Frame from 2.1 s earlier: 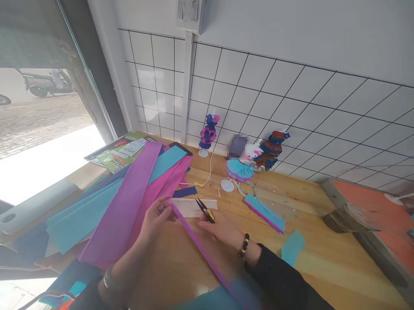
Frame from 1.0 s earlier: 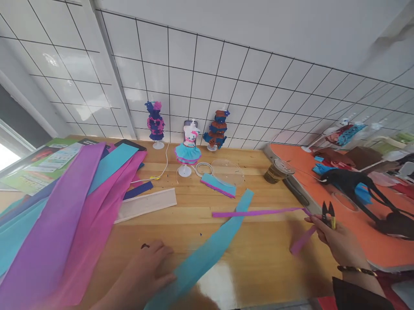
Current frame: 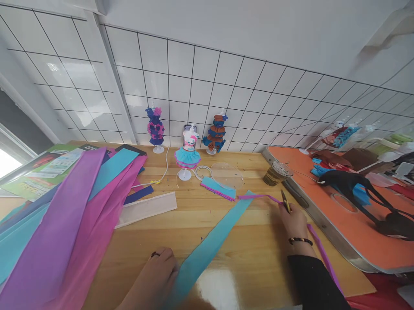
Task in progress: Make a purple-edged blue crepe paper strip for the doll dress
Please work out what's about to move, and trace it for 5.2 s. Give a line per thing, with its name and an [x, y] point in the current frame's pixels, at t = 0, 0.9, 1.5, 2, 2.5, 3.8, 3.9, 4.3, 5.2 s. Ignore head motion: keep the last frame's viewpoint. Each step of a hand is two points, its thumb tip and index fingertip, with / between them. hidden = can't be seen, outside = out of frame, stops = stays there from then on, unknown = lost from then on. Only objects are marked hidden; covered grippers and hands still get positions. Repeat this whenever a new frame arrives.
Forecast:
narrow purple crepe paper strip: [310, 229] [296, 219] stops
yellow and black thread snips: [285, 202] [275, 211] stops
long light blue crepe paper strip: [207, 249] [172, 226] [160, 237] [172, 220] [201, 212] [197, 216] [198, 215] [196, 215] [203, 215]
left hand: [175, 269]/[176, 282] [152, 235]/[154, 223] [140, 248]/[152, 225] [117, 222]/[126, 216] [146, 220]/[145, 206] [183, 249]/[183, 221] [184, 249]/[182, 221] [182, 247]/[181, 221] [173, 237]/[164, 217]
right hand: [281, 206]/[281, 209] [238, 210]/[231, 197] [193, 221]/[182, 216] [244, 214]/[236, 207] [271, 212]/[264, 205] [226, 231]/[229, 214] [238, 227]/[245, 213] [247, 224]/[255, 212] [252, 219]/[258, 207]

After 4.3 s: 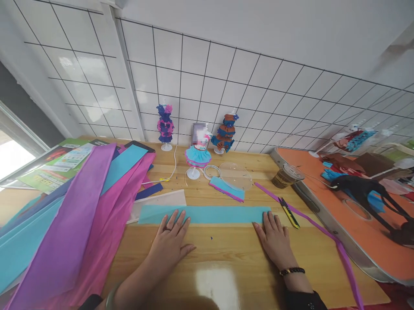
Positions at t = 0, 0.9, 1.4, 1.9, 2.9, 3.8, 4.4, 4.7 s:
white double-sided tape roll: [212, 173] [212, 173] [212, 173] [214, 165] [217, 215] [225, 228] [211, 229] [210, 249]
left hand: [193, 245]/[191, 219] [183, 235]/[174, 215] [184, 236]/[176, 214] [185, 237]/[180, 219] [187, 235]/[185, 212] [178, 232]/[184, 225] [179, 235]/[181, 238] [166, 240]/[166, 248]
right hand: [256, 226]/[264, 214] [261, 221]/[266, 209] [214, 180]/[215, 178] [210, 165]/[211, 169] [216, 229]/[216, 228] [222, 251]/[218, 254] [207, 250]/[204, 250] [205, 252]/[204, 244]

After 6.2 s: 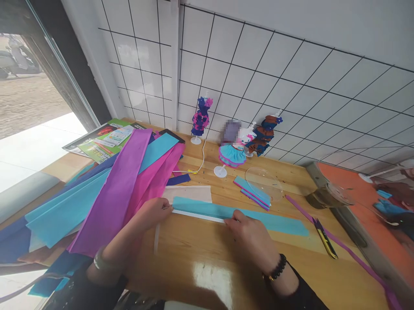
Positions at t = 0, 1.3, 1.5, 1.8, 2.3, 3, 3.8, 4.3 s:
white double-sided tape roll: [230, 221] [226, 220] [226, 221] [226, 220] [225, 220] [225, 220] [231, 220] [259, 232]
left hand: [171, 208]/[163, 213] [171, 207]/[164, 214] [170, 208]/[163, 214] [170, 208]/[163, 214] [171, 207]/[166, 215] [171, 207]/[162, 209] [201, 241]/[198, 215] [199, 242]/[197, 215]
right hand: [235, 226]/[232, 230] [235, 227]/[229, 228] [234, 226]/[229, 228] [234, 226]/[228, 228] [234, 226]/[229, 228] [233, 227]/[229, 229] [239, 227]/[232, 226] [254, 223]/[253, 223]

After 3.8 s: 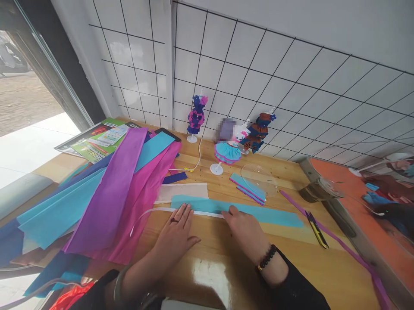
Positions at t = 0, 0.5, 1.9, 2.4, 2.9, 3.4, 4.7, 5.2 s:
white double-sided tape roll: [228, 216] [254, 226] [266, 228] [263, 230] [258, 240] [266, 243] [204, 205] [206, 200]
left hand: [199, 237]/[195, 212] [196, 238]/[194, 212] [166, 205]/[162, 208] [209, 210]/[211, 215] [226, 206]/[229, 207] [255, 239]/[263, 231] [219, 190]/[220, 190] [218, 188]/[223, 188]
right hand: [235, 222]/[228, 221] [249, 218]/[248, 217] [260, 224]/[259, 228] [258, 228]/[258, 230] [261, 245]/[254, 241] [267, 244]/[261, 241] [285, 213]/[281, 204] [293, 221]/[291, 205]

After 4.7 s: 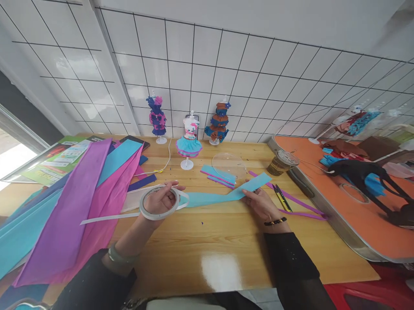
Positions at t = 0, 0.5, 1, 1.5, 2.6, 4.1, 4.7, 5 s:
white double-sided tape roll: [159, 201] [162, 196] [161, 195] [168, 194] [191, 199] [214, 206] [234, 200] [231, 224]
left hand: [172, 184]/[177, 184] [174, 182]/[179, 181] [174, 182]/[177, 181] [180, 179]/[184, 179] [202, 185]/[204, 188] [178, 205]/[181, 208] [181, 207]/[183, 209] [182, 206]/[183, 210]
right hand: [244, 191]/[244, 184] [253, 197]/[254, 183] [258, 197]/[259, 185] [255, 195]/[274, 182] [213, 216]/[212, 197] [218, 197]/[216, 188] [229, 201]/[225, 206] [223, 208]/[222, 208]

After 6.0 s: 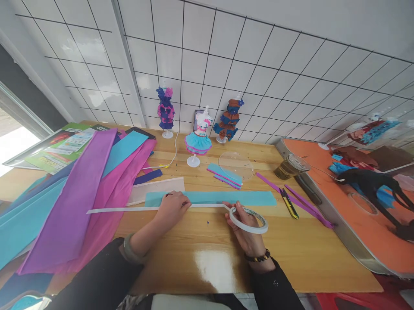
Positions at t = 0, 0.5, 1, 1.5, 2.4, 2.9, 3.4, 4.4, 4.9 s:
white double-sided tape roll: [248, 220] [255, 216] [252, 211] [250, 209] [247, 207] [246, 206] [247, 209] stops
left hand: [189, 203]/[189, 208] [190, 204]/[192, 205] [195, 205]/[196, 208] [206, 205]/[212, 200] [219, 205]/[219, 204] [223, 204]/[219, 204] [226, 205]/[220, 203] stops
right hand: [237, 203]/[231, 207] [241, 208]/[239, 203] [239, 208]/[238, 203] [239, 208]/[239, 203] [240, 207]/[239, 205] [242, 206]/[242, 202] [245, 207]/[244, 202] stops

